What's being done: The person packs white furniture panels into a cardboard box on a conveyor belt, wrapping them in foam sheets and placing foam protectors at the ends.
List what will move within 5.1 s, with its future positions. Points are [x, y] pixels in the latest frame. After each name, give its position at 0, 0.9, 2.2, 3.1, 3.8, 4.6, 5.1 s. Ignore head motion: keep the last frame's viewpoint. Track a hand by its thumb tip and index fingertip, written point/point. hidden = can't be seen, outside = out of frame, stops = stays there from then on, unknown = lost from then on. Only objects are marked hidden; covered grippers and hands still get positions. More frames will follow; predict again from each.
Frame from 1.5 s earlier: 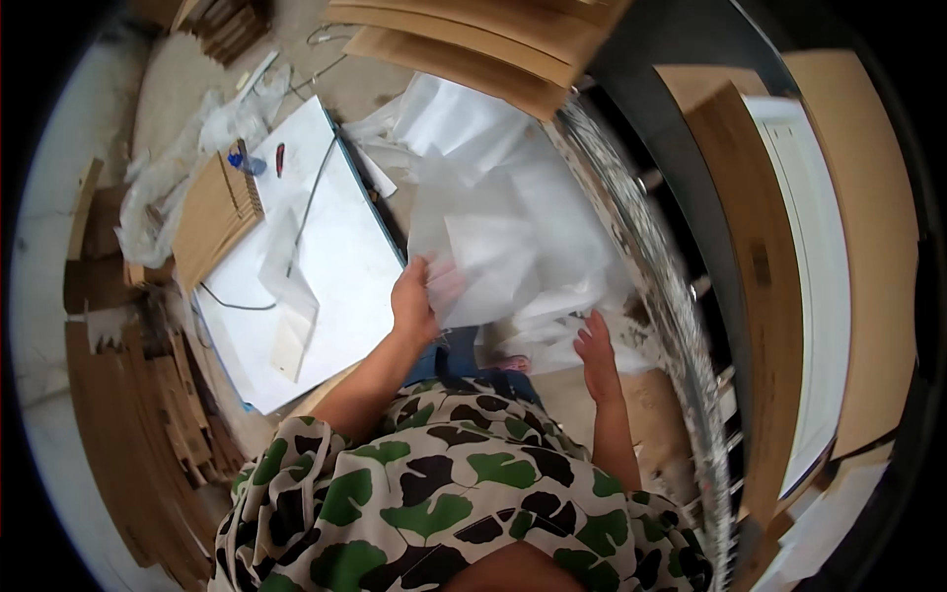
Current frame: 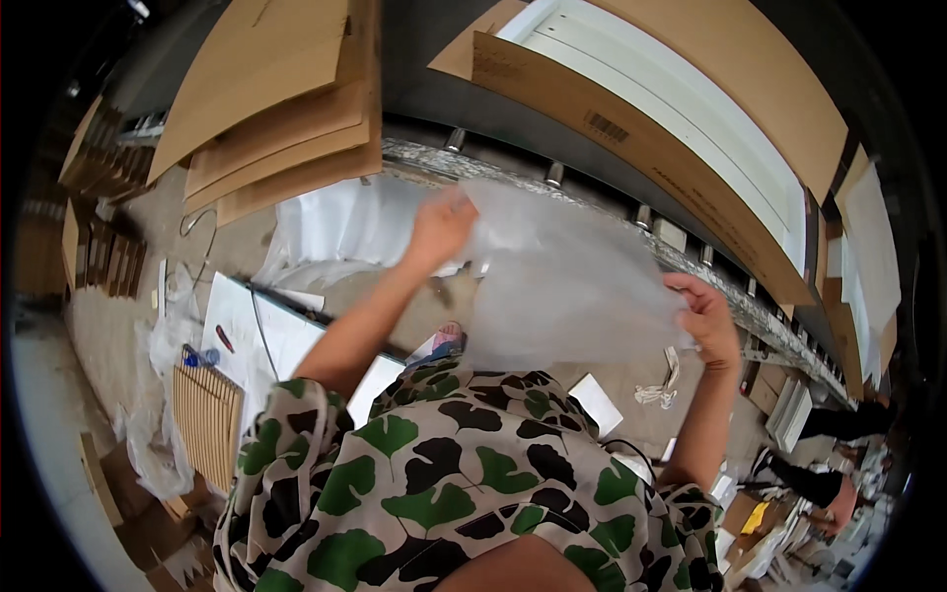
translucent white foam sheet: [562, 281] [634, 217] [722, 267] [752, 295] [701, 330] [764, 153] [733, 186]
left hand: [489, 205]/[487, 191] [567, 56]/[557, 79] [497, 88]/[513, 87] [653, 256]/[662, 230] [420, 171]/[434, 165] outside [511, 4]/[493, 3]
right hand: [669, 312]/[665, 278] [763, 449]/[767, 440] [849, 396]/[846, 389] [878, 429]/[879, 418] [829, 444]/[830, 436] [867, 250]/[869, 256] [815, 226]/[826, 223]

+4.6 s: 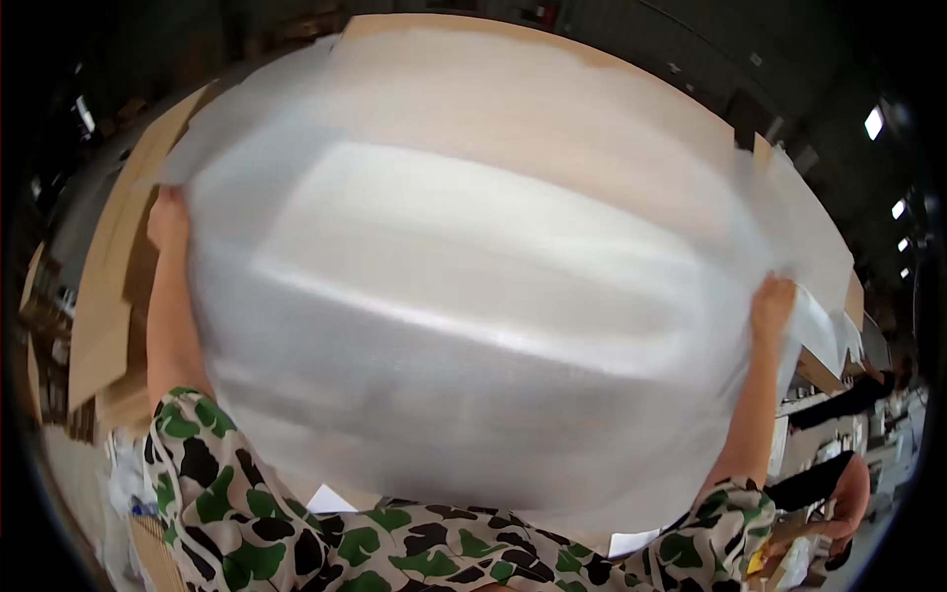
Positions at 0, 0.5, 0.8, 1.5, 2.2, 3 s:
translucent white foam sheet: [473, 281] [510, 307] [524, 317] [468, 333] [472, 330] [487, 338]
left hand: [167, 190]/[162, 195] [241, 199]/[232, 200] [394, 235]/[397, 200] [372, 210]/[348, 211] [400, 200]/[373, 192] [181, 424]/[175, 420]
right hand: [766, 272]/[772, 276] [689, 269]/[704, 256] [682, 300]/[691, 277] [693, 319]/[695, 320] [650, 291]/[663, 274] [595, 297]/[600, 268]

